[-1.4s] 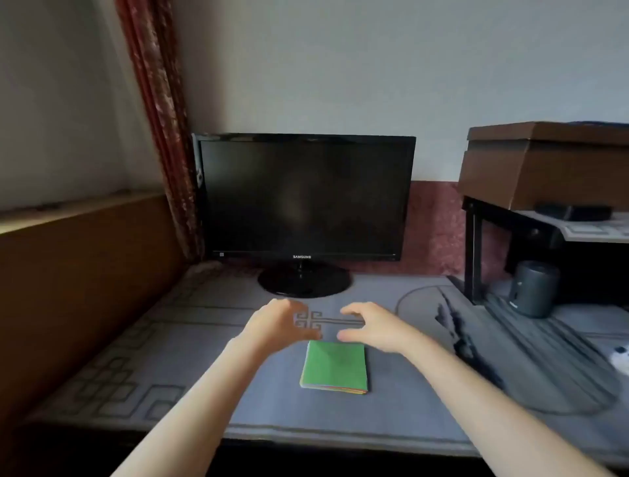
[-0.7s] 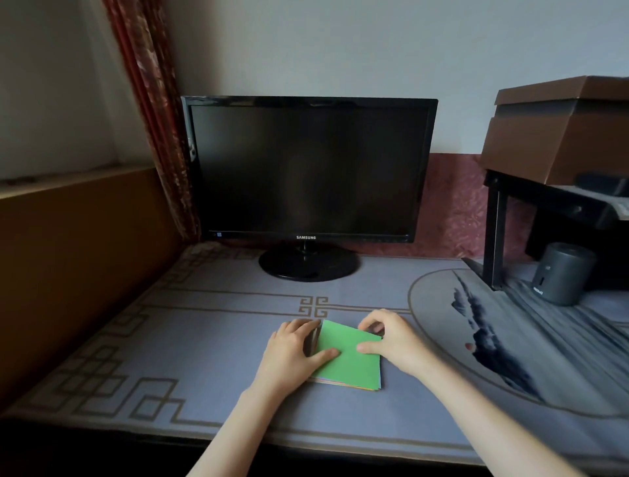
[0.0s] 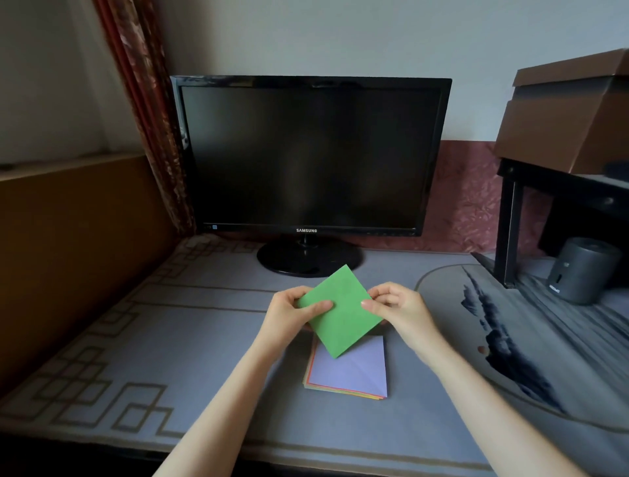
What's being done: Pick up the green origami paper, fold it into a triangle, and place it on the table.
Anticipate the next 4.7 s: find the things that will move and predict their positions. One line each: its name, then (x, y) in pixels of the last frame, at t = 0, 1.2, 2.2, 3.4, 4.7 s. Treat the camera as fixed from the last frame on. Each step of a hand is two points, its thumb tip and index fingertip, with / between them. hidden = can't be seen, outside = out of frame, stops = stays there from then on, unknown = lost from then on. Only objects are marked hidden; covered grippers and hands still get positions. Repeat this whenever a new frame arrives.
green origami paper: (341, 311) (347, 297) (343, 291) (355, 303) (348, 303)
left hand: (332, 306)/(328, 300) (344, 313)/(341, 299) (343, 308)/(338, 300) (336, 319)/(348, 288) (339, 303)/(345, 300)
right hand: (361, 303)/(365, 296) (353, 304)/(362, 287) (346, 310)/(350, 312) (356, 312)/(365, 314) (348, 321)/(340, 310)

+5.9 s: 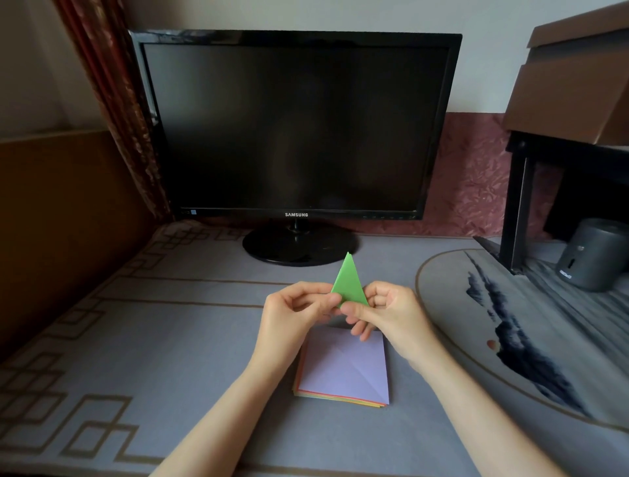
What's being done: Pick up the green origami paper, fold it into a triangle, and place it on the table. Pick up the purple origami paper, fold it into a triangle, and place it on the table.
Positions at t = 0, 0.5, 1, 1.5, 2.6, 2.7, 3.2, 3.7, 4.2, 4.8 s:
green origami paper: (349, 284) (342, 313) (336, 302) (345, 297) (370, 278) stops
purple origami paper: (344, 365) (344, 365) (344, 365) (344, 365) (340, 348) (339, 344) (341, 303) (337, 291) (345, 290) (346, 298)
left hand: (339, 298)/(335, 291) (335, 294)/(341, 290) (333, 300)/(336, 298) (326, 306)/(322, 294) (339, 317)/(332, 313) (337, 308)/(331, 306) (330, 299)/(329, 298) (326, 295)/(337, 294) (344, 302)/(340, 295) (335, 299)/(336, 301)
right hand: (341, 308)/(351, 308) (343, 296)/(344, 292) (351, 297)/(345, 297) (363, 294)/(359, 296) (355, 273)/(353, 274) (336, 302)/(336, 295) (364, 283)/(361, 278) (350, 313)/(345, 301) (355, 300)/(355, 293) (357, 292)/(358, 293)

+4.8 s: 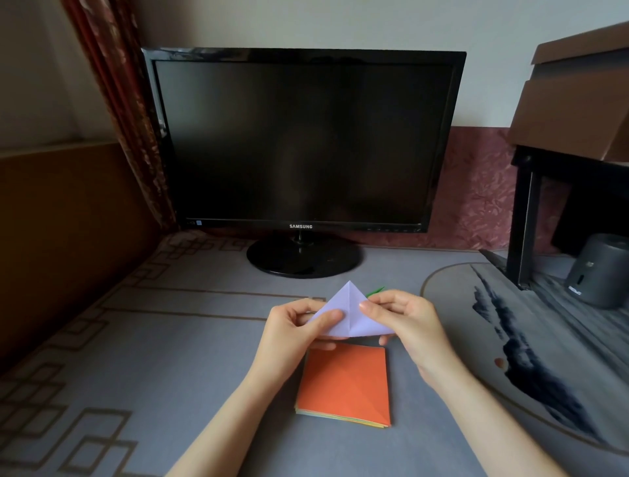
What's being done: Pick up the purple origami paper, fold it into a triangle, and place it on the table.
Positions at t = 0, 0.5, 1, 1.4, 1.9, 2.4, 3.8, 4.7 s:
left hand: (339, 314)/(340, 316) (346, 326)/(335, 320) (348, 334)/(334, 327) (341, 331)/(335, 320) (345, 335)/(344, 320) (329, 326)/(334, 279) (334, 319)/(337, 313) (344, 323)/(343, 315)
right hand: (361, 306)/(362, 307) (356, 311)/(357, 308) (351, 342)/(355, 327) (368, 343)/(354, 312) (361, 337)/(369, 334) (366, 340)/(370, 336) (362, 335)/(343, 318) (352, 325)/(353, 320)

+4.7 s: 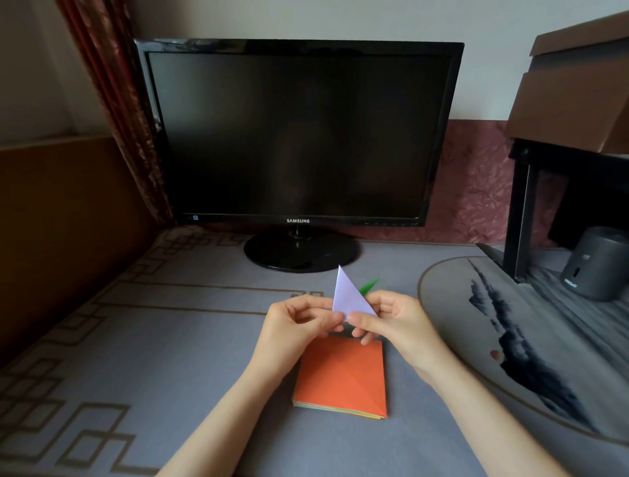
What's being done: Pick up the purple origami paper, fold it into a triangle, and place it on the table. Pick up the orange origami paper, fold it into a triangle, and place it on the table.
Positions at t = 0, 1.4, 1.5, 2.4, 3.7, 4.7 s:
purple origami paper: (349, 297) (341, 318) (350, 313) (374, 311) (300, 286) (295, 272)
left hand: (342, 316)/(340, 308) (338, 315)/(338, 312) (339, 323)/(338, 313) (321, 318)/(332, 316) (337, 338)/(335, 324) (337, 336)/(333, 322)
right hand: (350, 318)/(350, 313) (357, 309)/(354, 310) (364, 307)/(361, 307) (384, 294)/(391, 307) (309, 294)/(313, 288) (343, 355)/(345, 337)

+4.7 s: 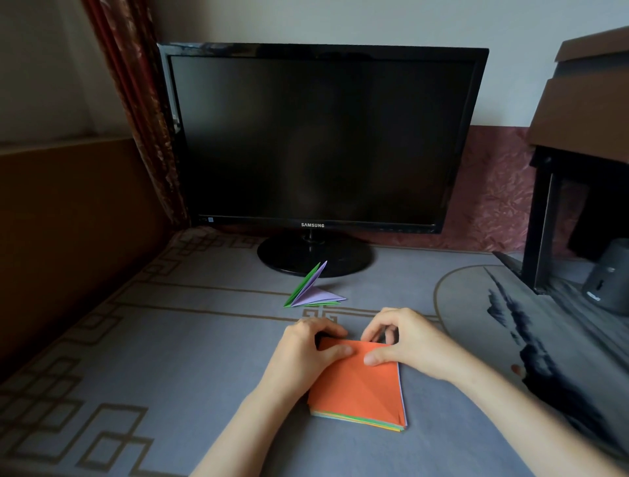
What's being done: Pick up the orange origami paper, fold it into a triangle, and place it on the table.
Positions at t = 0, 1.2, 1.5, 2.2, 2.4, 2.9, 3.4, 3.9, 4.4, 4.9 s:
orange origami paper: (358, 381) (354, 315) (350, 313) (361, 309) (362, 310) (366, 309) (368, 309) (377, 324) (369, 310) (350, 304)
left hand: (353, 344)/(349, 329) (345, 319)/(346, 309) (338, 311)/(339, 305) (358, 325)/(352, 312) (354, 323)/(350, 313) (359, 327)/(354, 312) (344, 319)/(353, 293) (345, 324)/(359, 292) (353, 313)/(348, 311) (344, 306)/(344, 296)
right hand: (360, 364)/(362, 345) (408, 314)/(369, 284) (403, 337)/(352, 317) (366, 313)/(379, 290) (366, 317)/(370, 302) (360, 333)/(369, 317) (376, 326)/(374, 312) (379, 308)/(379, 303) (377, 296)/(380, 304) (401, 313)/(373, 285)

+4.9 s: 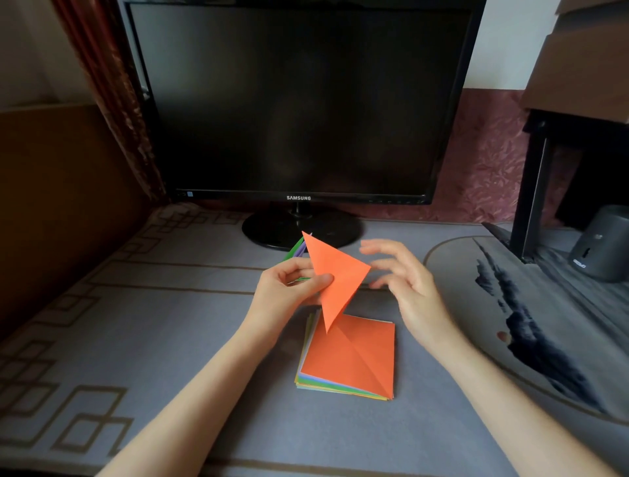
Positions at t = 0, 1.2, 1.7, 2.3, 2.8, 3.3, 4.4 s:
orange origami paper: (336, 276) (355, 271) (359, 300) (350, 286) (366, 263) (311, 268) (306, 257)
orange origami paper: (349, 355) (349, 355) (349, 355) (349, 355) (349, 355) (349, 355) (351, 333)
left hand: (330, 279)/(330, 269) (340, 281)/(342, 278) (346, 288)/(348, 278) (341, 296)/(345, 281) (336, 306)/(333, 297) (341, 329)/(338, 308) (338, 313)/(328, 304)
right hand: (388, 284)/(359, 256) (344, 295)/(351, 295) (357, 276)/(360, 278) (367, 280)/(367, 283) (389, 261)/(387, 264) (331, 255)/(334, 261) (351, 313)/(352, 311)

